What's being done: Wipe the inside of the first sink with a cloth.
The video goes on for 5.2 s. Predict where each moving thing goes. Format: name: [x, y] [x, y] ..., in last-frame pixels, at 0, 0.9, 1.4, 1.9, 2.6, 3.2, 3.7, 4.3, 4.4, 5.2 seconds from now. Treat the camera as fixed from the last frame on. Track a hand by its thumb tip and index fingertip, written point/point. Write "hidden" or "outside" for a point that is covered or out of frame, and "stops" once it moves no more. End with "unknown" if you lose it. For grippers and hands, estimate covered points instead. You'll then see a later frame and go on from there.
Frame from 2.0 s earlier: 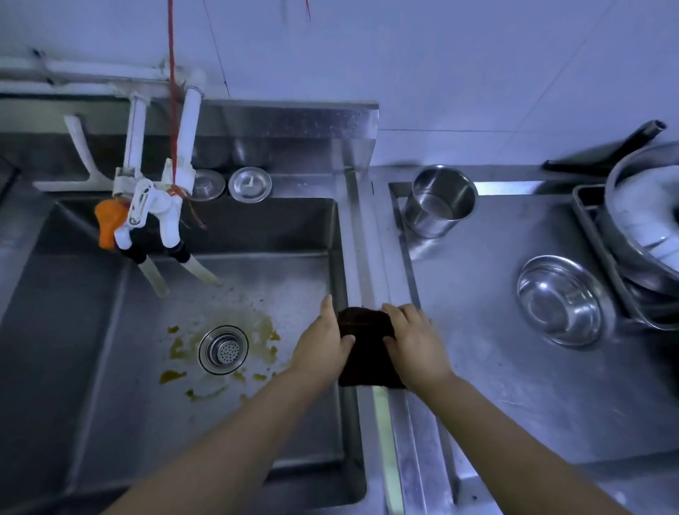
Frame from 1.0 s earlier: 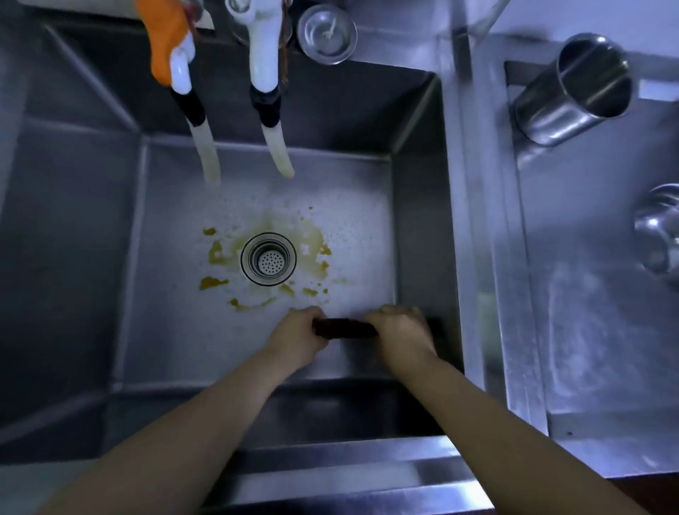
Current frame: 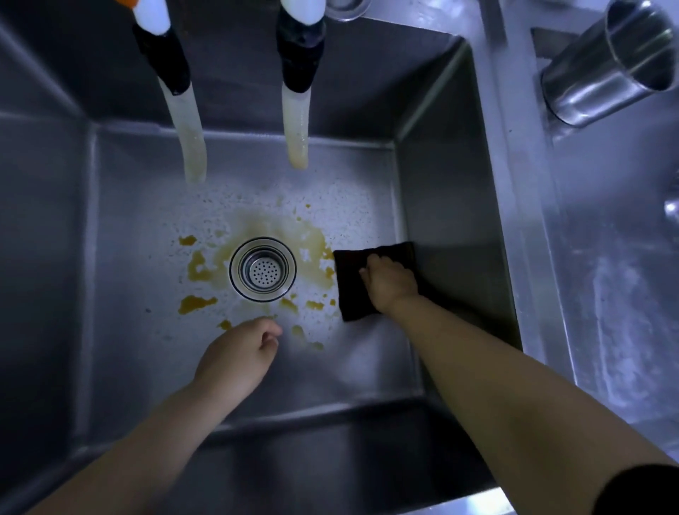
dark brown cloth: [371, 279] [373, 218] [369, 174] [377, 308] [342, 210] [335, 217] [324, 334] [297, 171] [289, 171] [333, 183]
left hand: [271, 329]/[280, 322] [279, 328]/[274, 278] [291, 339]/[279, 276] [251, 352]/[224, 282] [236, 359]/[200, 285] [235, 361]/[199, 285] [233, 363]/[199, 285] [230, 360]/[196, 285] stops
right hand: [362, 269]/[371, 267] [347, 219]/[379, 190] [345, 180]/[369, 149] [349, 324]/[365, 289] [304, 221]/[331, 181] [304, 231]/[323, 194] [298, 368]/[305, 319] [272, 180]/[282, 144] [259, 180]/[274, 144] [308, 185]/[321, 155]

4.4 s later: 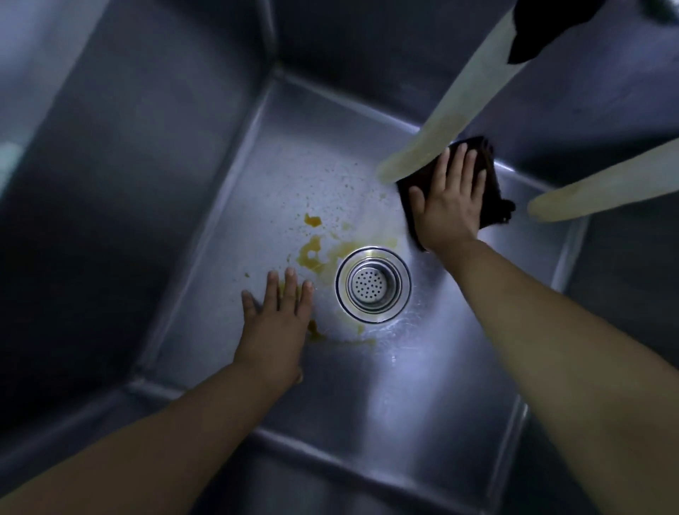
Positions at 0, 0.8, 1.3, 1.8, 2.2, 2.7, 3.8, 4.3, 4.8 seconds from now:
dark brown cloth: [452, 192] [497, 226] [293, 163] [345, 138] [484, 206] [493, 260] [322, 198] [390, 220] [326, 375]
left hand: [299, 371]/[304, 275] [300, 370]/[303, 276] [299, 340]/[300, 272] [297, 356]/[301, 273] [302, 367]/[303, 275] [298, 353]/[303, 273] [299, 369]/[302, 276] [237, 362]/[255, 293] [201, 349]/[206, 303]
right hand: [414, 190]/[448, 156] [465, 217]/[496, 189] [254, 174]/[277, 131] [317, 151]/[325, 106] [460, 207]/[482, 170] [458, 246]/[503, 225] [291, 214]/[301, 166] [353, 217]/[385, 179] [301, 412]/[295, 356]

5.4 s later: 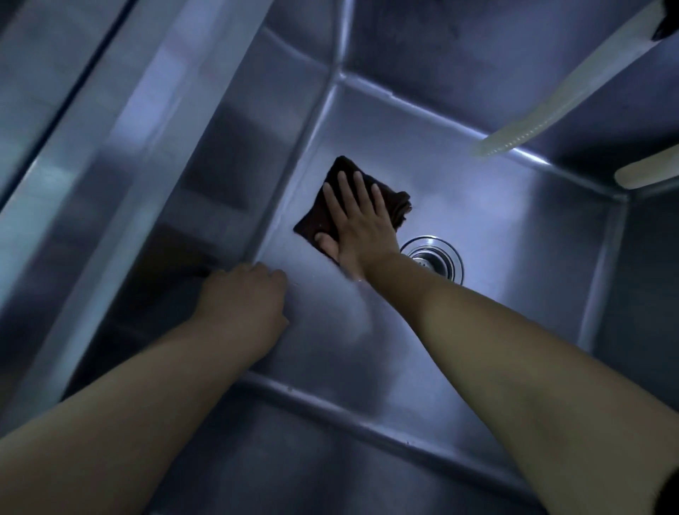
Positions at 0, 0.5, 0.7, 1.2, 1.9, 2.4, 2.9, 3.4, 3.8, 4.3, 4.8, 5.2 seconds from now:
dark brown cloth: [351, 208] [363, 245] [355, 246] [295, 272] [301, 344] [461, 333] [461, 242] [373, 304] [472, 286] [491, 376] [422, 392] [473, 360]
left hand: [287, 301]/[284, 271] [359, 279]/[362, 227] [385, 265]/[385, 214] [314, 292]/[317, 239] [298, 389]/[333, 355] [476, 368]/[495, 326] [482, 262]/[494, 217] [394, 325]/[392, 279] [497, 300]/[489, 250] [514, 412]/[531, 369] [437, 436]/[450, 391] [496, 389]/[505, 345]
right hand: [318, 233]/[330, 185] [433, 330]/[452, 267] [467, 354]/[482, 294] [492, 366]/[499, 305] [539, 343]/[548, 302] [572, 334]/[583, 305] [600, 339]/[607, 314] [585, 339]/[586, 328] [601, 336]/[599, 334] [617, 334]/[615, 312] outside outside

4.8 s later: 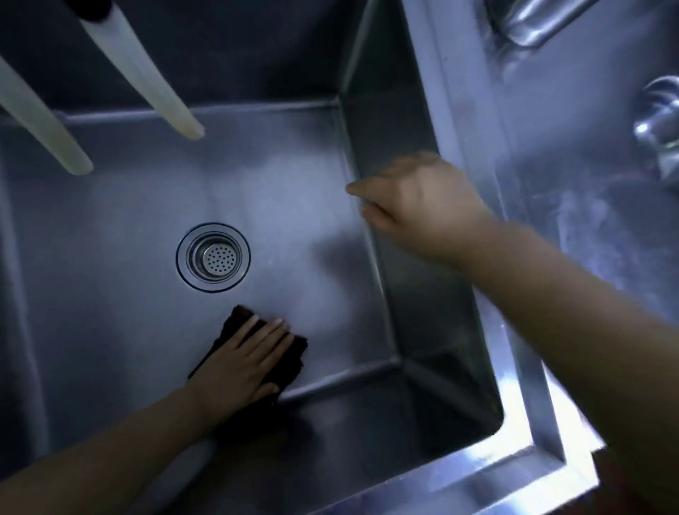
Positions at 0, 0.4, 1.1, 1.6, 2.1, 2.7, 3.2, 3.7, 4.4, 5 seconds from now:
dark brown cloth: [250, 358] [283, 303] [351, 312] [353, 341] [332, 216] [286, 148] [142, 187] [299, 230] [272, 337] [252, 247]
left hand: [275, 384]/[280, 338] [309, 314]/[307, 273] [381, 326]/[380, 284] [363, 373]/[385, 352] [356, 216]/[354, 183] [311, 150]/[305, 114] [168, 184]/[144, 146] [329, 231]/[319, 193] [208, 322]/[200, 264] [199, 336]/[178, 255]
right hand: [366, 195]/[363, 187] [408, 171]/[429, 178] [406, 171]/[425, 174] [407, 169]/[430, 174] [404, 168]/[423, 174] [404, 166]/[425, 174] [401, 167]/[420, 173] [404, 171]/[427, 175] [289, 313]/[275, 306] [223, 267]/[224, 250]

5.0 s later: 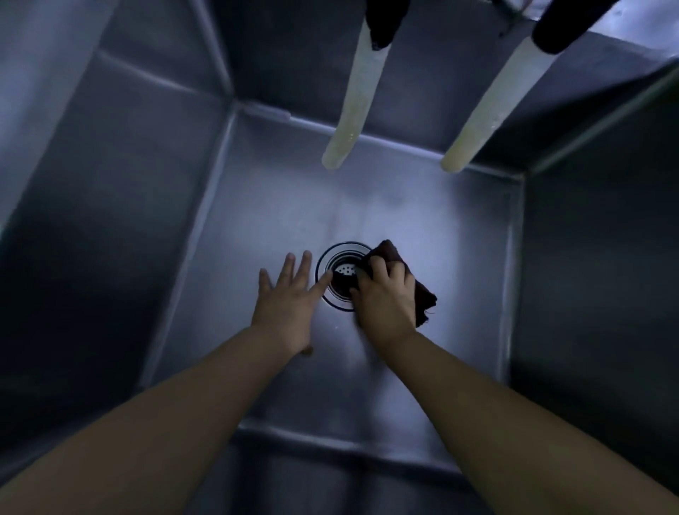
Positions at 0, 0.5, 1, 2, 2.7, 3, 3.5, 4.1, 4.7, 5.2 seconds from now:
dark brown cloth: [390, 285] [365, 285] [366, 278] [372, 278] [369, 278] [409, 303] [391, 225] [318, 374] [329, 220] [409, 329]
left hand: [309, 347]/[327, 264] [303, 338]/[329, 270] [310, 337]/[332, 272] [310, 344]/[333, 273] [311, 350]/[331, 276] [311, 352]/[331, 272] [258, 296]/[240, 250] [212, 272]/[209, 266] [231, 278]/[225, 261] [229, 264]/[223, 257]
right hand: [357, 291]/[362, 276] [339, 296]/[336, 288] [321, 311]/[334, 275] [322, 300]/[340, 277] [335, 291]/[337, 283] [395, 336]/[385, 307] [355, 237]/[369, 202] [306, 420]/[286, 380] [301, 230]/[306, 198] [371, 344]/[378, 301]

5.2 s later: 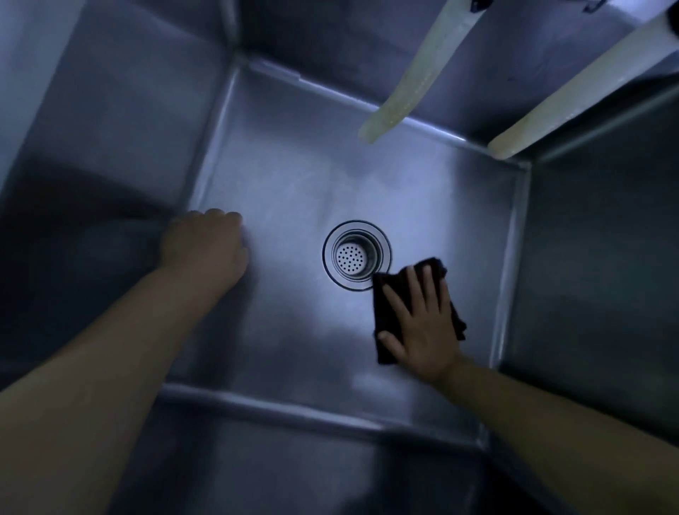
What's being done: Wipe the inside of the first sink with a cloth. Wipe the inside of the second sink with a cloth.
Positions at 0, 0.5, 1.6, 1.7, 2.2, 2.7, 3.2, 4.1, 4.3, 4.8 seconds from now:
dark brown cloth: [416, 311] [274, 240] [457, 307] [436, 338] [273, 339] [343, 361] [453, 368] hidden hidden hidden
left hand: [237, 238]/[230, 231] [206, 219]/[208, 213] [214, 216]/[220, 205] [215, 214]/[221, 201] [213, 217]/[224, 200] [229, 221]/[229, 215] [151, 394]/[179, 348] unknown
right hand: [378, 325]/[385, 282] [239, 267]/[228, 221] [420, 309]/[439, 273] [396, 341]/[414, 302] [246, 369]/[234, 320] [327, 380]/[308, 353] [473, 385]/[432, 341] unknown

